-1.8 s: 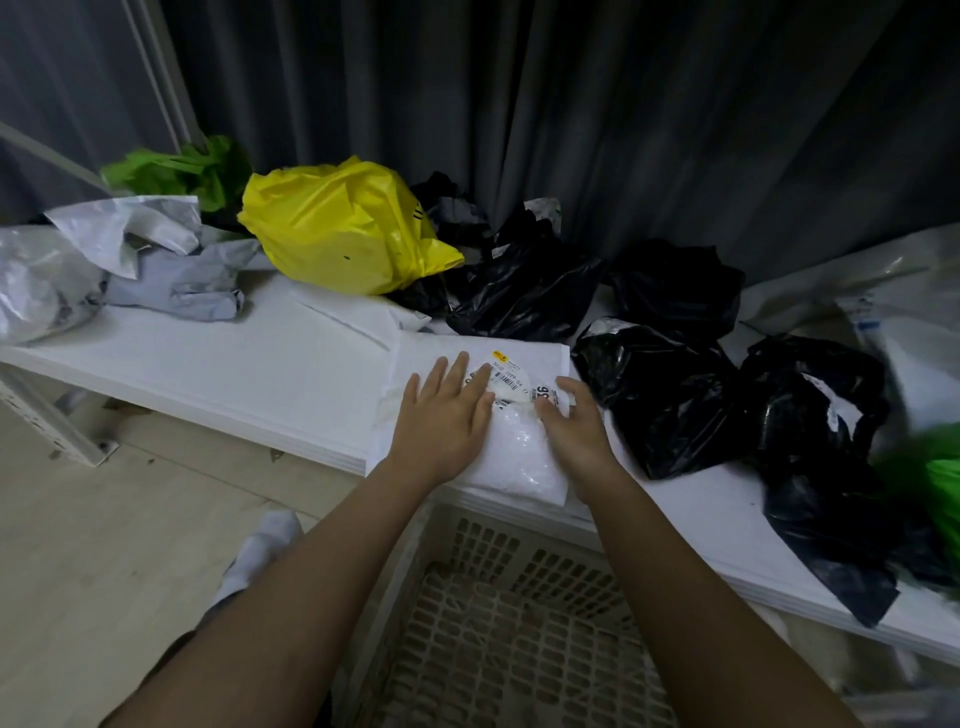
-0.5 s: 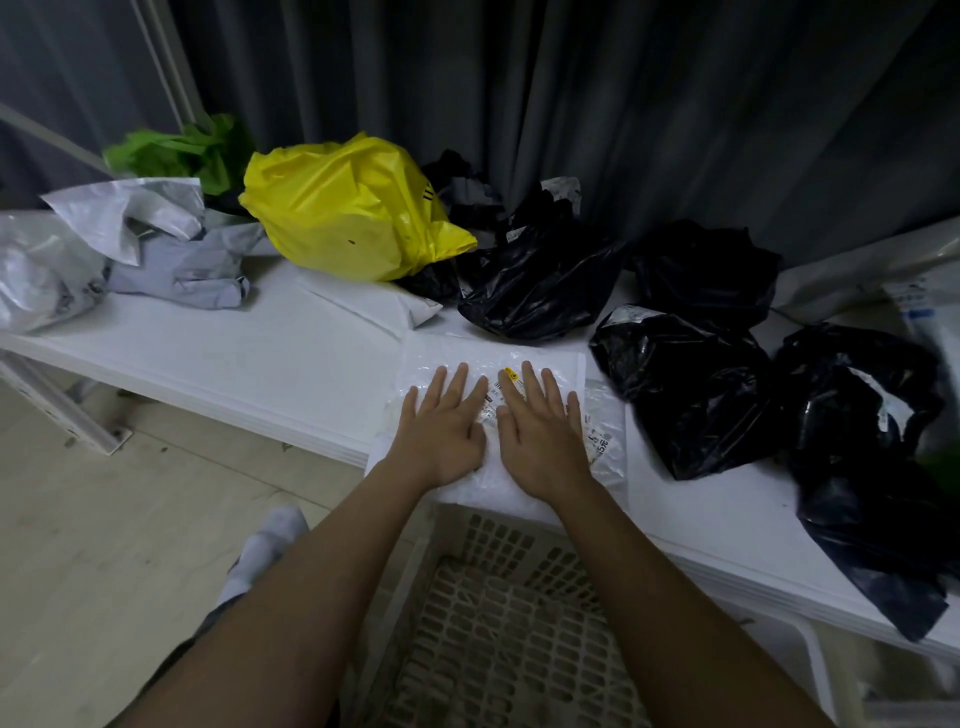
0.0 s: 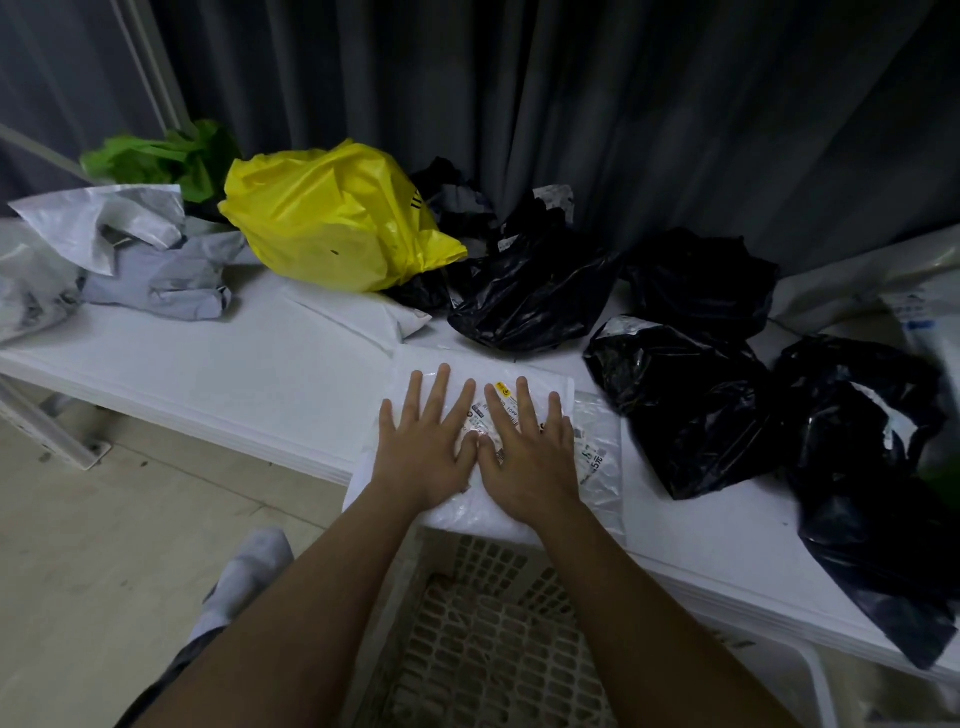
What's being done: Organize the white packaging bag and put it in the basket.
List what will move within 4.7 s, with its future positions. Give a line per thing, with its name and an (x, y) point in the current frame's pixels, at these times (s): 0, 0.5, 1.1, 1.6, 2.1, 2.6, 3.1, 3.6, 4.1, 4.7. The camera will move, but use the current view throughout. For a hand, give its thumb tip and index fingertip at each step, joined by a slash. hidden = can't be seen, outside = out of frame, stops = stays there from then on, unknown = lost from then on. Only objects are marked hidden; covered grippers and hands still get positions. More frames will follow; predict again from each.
white padded mailer with yellow sticker: (477, 438) (473, 438) (475, 442) (491, 459) (568, 436) (898, 502) (866, 481) (848, 515) (559, 474) (519, 487)
bunch of small white labeled mailers: hidden hidden hidden hidden hidden (490, 426) (493, 410) (500, 380) (406, 289) (445, 375)
left hand: (478, 433)/(470, 377) (469, 430)/(470, 389) (471, 432)/(470, 386) (460, 418)/(387, 376) (416, 372)/(405, 345) (559, 477)/(532, 421) (569, 473)/(521, 412) (508, 421)/(494, 399) (401, 359)/(392, 315) (449, 472)/(461, 410)
right hand: (484, 435)/(491, 382) (479, 435)/(489, 389) (478, 436)/(489, 389) (529, 471)/(597, 432) (640, 404)/(640, 387) (863, 407)/(888, 363) (800, 387)/(811, 357) (783, 395)/(799, 383) (627, 429)/(646, 386) (586, 434)/(578, 428)

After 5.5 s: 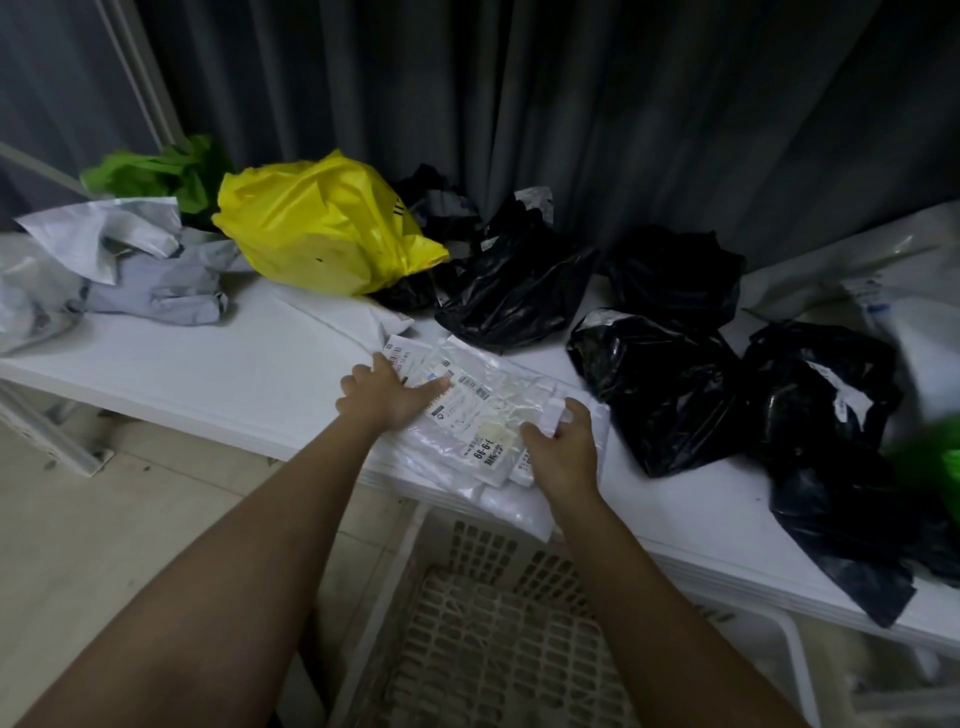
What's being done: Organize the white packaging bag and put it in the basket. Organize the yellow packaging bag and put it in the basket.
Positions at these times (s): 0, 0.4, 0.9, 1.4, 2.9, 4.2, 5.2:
white padded mailer with yellow sticker: (502, 498) (502, 498) (502, 498) (492, 522) outside (470, 715) (500, 670)
bunch of small white labeled mailers: (468, 408) (464, 411) (472, 422) (478, 439) (518, 704) (471, 661) (463, 643)
left hand: (452, 377)/(379, 359) (445, 370)/(392, 357) (426, 385)/(410, 371) (435, 403)/(401, 397) (548, 665)/(515, 589) (463, 630)/(472, 597) (477, 537)/(469, 525)
right hand: (528, 426)/(557, 399) (510, 424)/(564, 404) (512, 421)/(572, 398) (518, 447)/(605, 437) outside/(587, 683) (484, 637)/(515, 643) (541, 564)/(526, 541)

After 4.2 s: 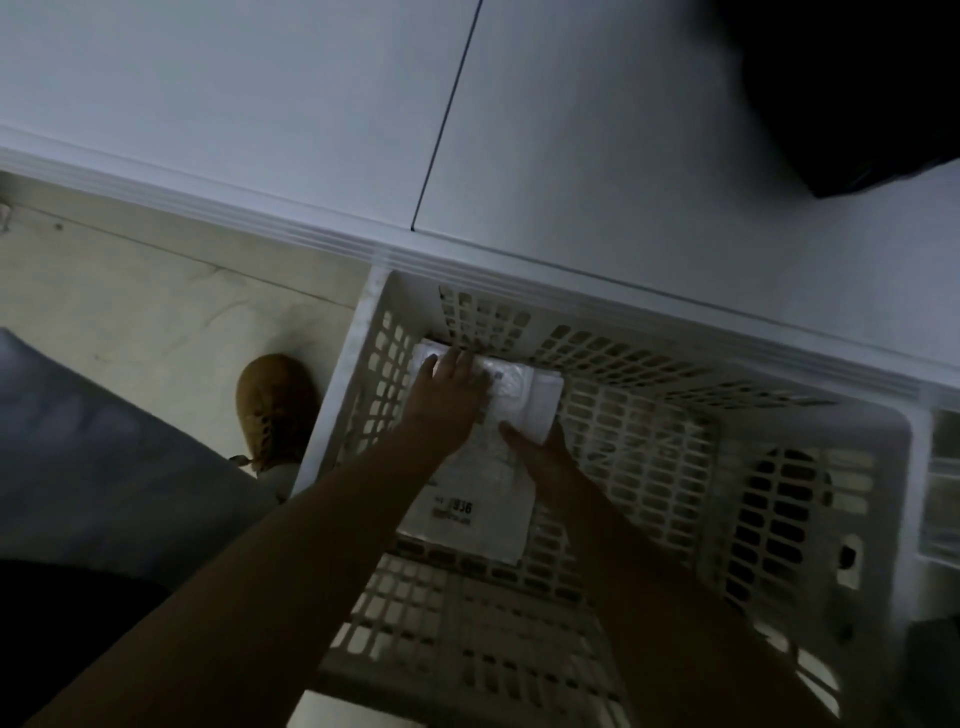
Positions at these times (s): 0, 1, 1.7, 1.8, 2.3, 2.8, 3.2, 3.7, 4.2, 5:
white padded mailer with yellow sticker: (473, 488) (495, 472) stops
bunch of small white labeled mailers: (480, 428) (470, 411) stops
narrow white mailer: outside outside outside outside outside (361, 52) (497, 100) (475, 125) (488, 136) (470, 141)
left hand: (465, 407)/(477, 370) (429, 331)/(421, 304) outside outside outside (154, 28)/(199, 5) (385, 42)/outside (439, 38)/(446, 9) (466, 58)/outside (450, 36)/outside
right hand: (489, 415)/(531, 410) (561, 378)/(534, 331) outside outside outside (498, 111)/outside (604, 185)/(596, 18) (492, 51)/outside (517, 55)/outside (482, 91)/(498, 4)

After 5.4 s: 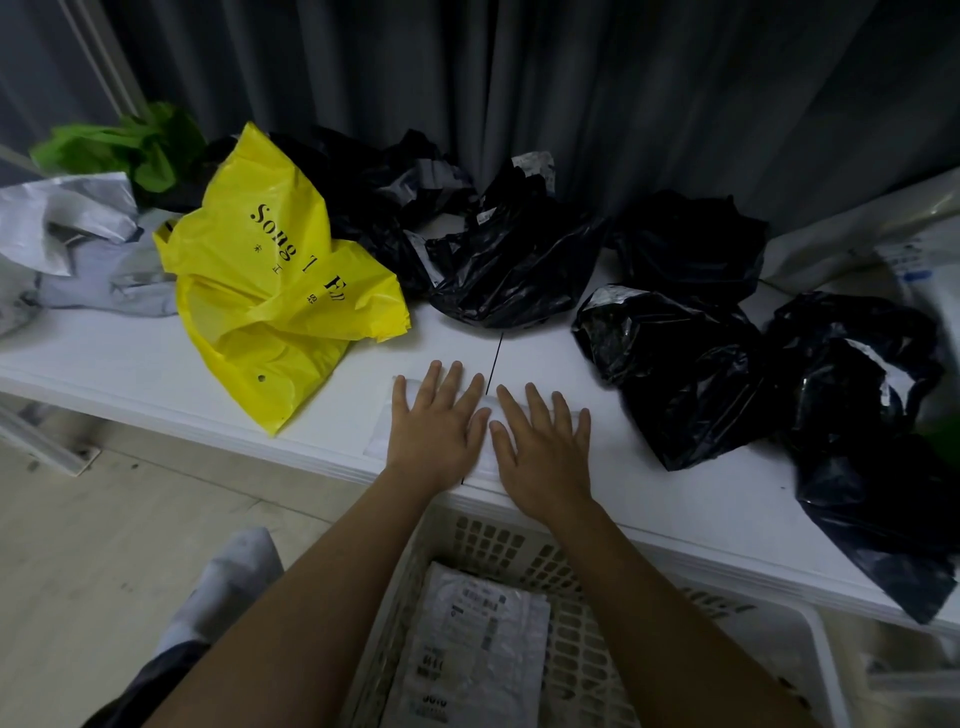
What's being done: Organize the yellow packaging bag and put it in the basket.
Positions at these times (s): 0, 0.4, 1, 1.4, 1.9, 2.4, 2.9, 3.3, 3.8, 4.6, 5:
narrow white mailer: (486, 435) (485, 437) (486, 449) (493, 408) (482, 452) (478, 461) (476, 460) (489, 506) (520, 589) (451, 670) (450, 680)
left hand: (485, 411)/(479, 370) (483, 414)/(478, 374) (452, 432)/(449, 393) (436, 435)/(450, 383) (462, 453)/(439, 447) (466, 456)/(451, 415) (470, 456)/(452, 398) (427, 521)/(484, 471) (446, 574)/(426, 483) (437, 635)/(441, 604) (437, 620)/(443, 602)
right hand: (497, 425)/(502, 384) (499, 428)/(501, 385) (521, 446)/(517, 404) (569, 453)/(551, 418) (503, 435)/(503, 425) (483, 459)/(489, 417) (486, 450)/(496, 409) (507, 511)/(530, 467) (563, 663)/(558, 650) (504, 705)/(511, 682) (504, 678)/(495, 668)

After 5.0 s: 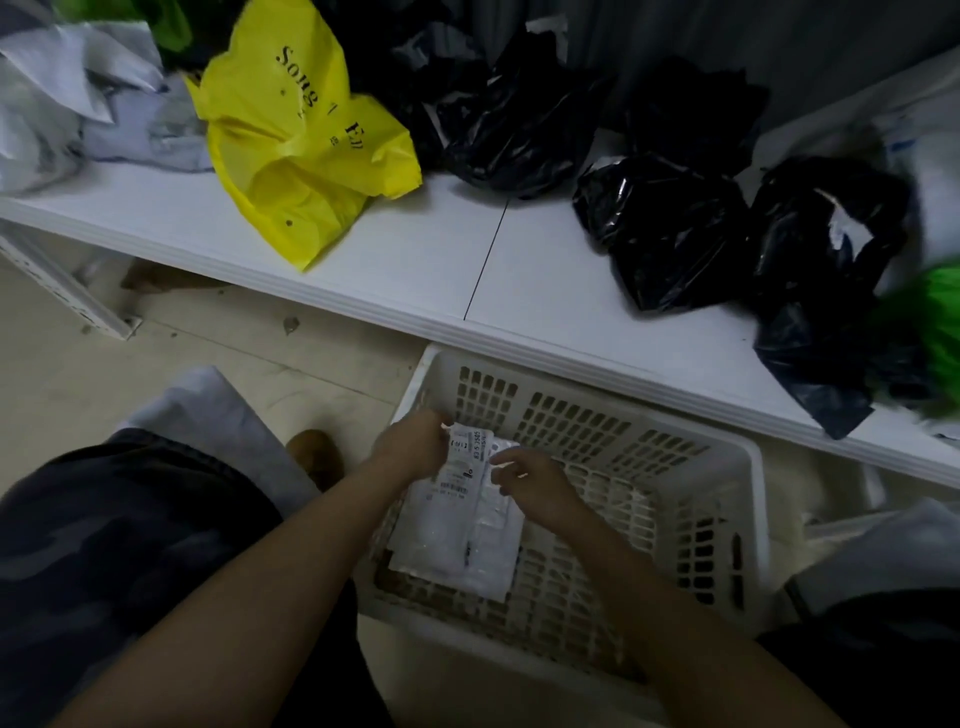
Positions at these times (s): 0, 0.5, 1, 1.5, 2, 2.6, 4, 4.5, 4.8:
narrow white mailer: (450, 495) (453, 471) stops
yellow plastic mailer bag: (300, 128) (300, 128) (297, 119) (365, 178) (536, 200) (516, 219) (449, 295) (465, 316) (468, 311)
left hand: (440, 429)/(445, 422) (361, 248)/(365, 222) (307, 165)/(292, 154) (352, 140)/(331, 138) (404, 90)/(336, 65) (373, 35)/(398, 47) (440, 236)/(417, 201) (461, 260)/(436, 221) (463, 264)/(465, 213)
right hand: (493, 474)/(486, 469) (432, 293)/(425, 292) (395, 183)/(437, 148) (445, 130)/(452, 122) (683, 91)/(683, 78) (653, 127)/(645, 105) (437, 224)/(463, 179) (454, 251)/(470, 205) (456, 265)/(470, 212)

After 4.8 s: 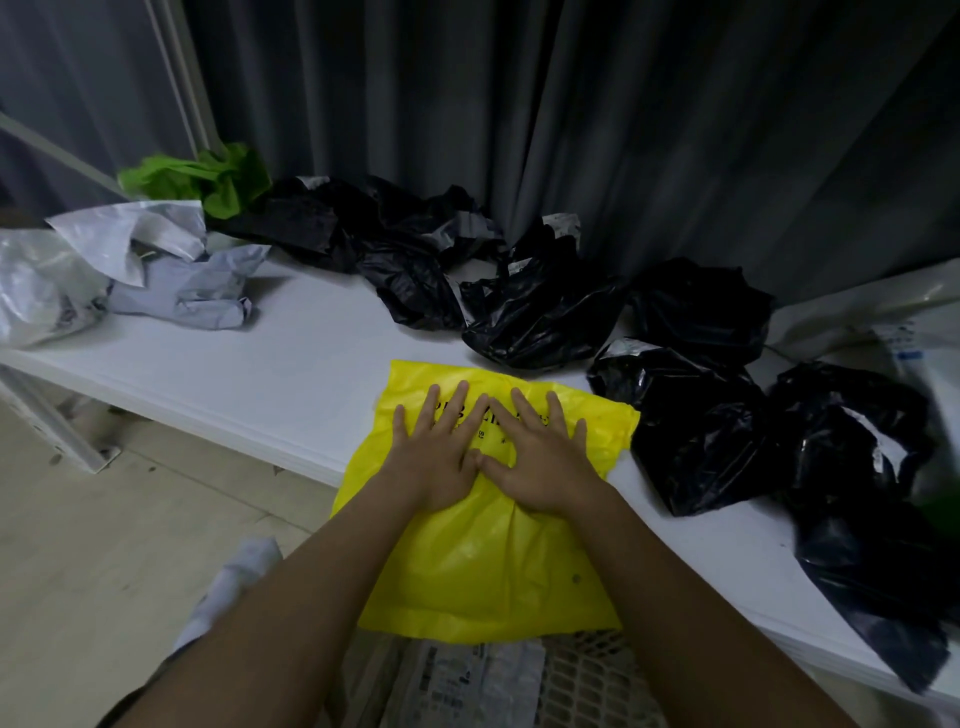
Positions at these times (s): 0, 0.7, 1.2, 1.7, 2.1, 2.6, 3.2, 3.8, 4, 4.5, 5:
yellow plastic mailer bag: (483, 498) (480, 499) (481, 500) (473, 476) (472, 480) (479, 480) (476, 485) (452, 485) (496, 441) (476, 444) (467, 556)
left hand: (480, 447)/(485, 392) (486, 445)/(467, 393) (489, 444)/(470, 398) (477, 476)/(466, 428) (472, 469)/(462, 424) (474, 471)/(461, 423) (602, 627)/(542, 550) (411, 512)/(456, 438) (340, 386)/(405, 334) (220, 162)/(261, 183) (409, 401)/(374, 354)
right hand: (474, 451)/(490, 391) (484, 462)/(511, 404) (483, 464)/(502, 411) (489, 439)/(506, 401) (479, 498)/(501, 442) (484, 503)/(504, 446) (609, 569)/(593, 516) (592, 544)/(613, 484) (608, 472)/(704, 422) (714, 374)/(691, 408) (620, 470)/(609, 500)

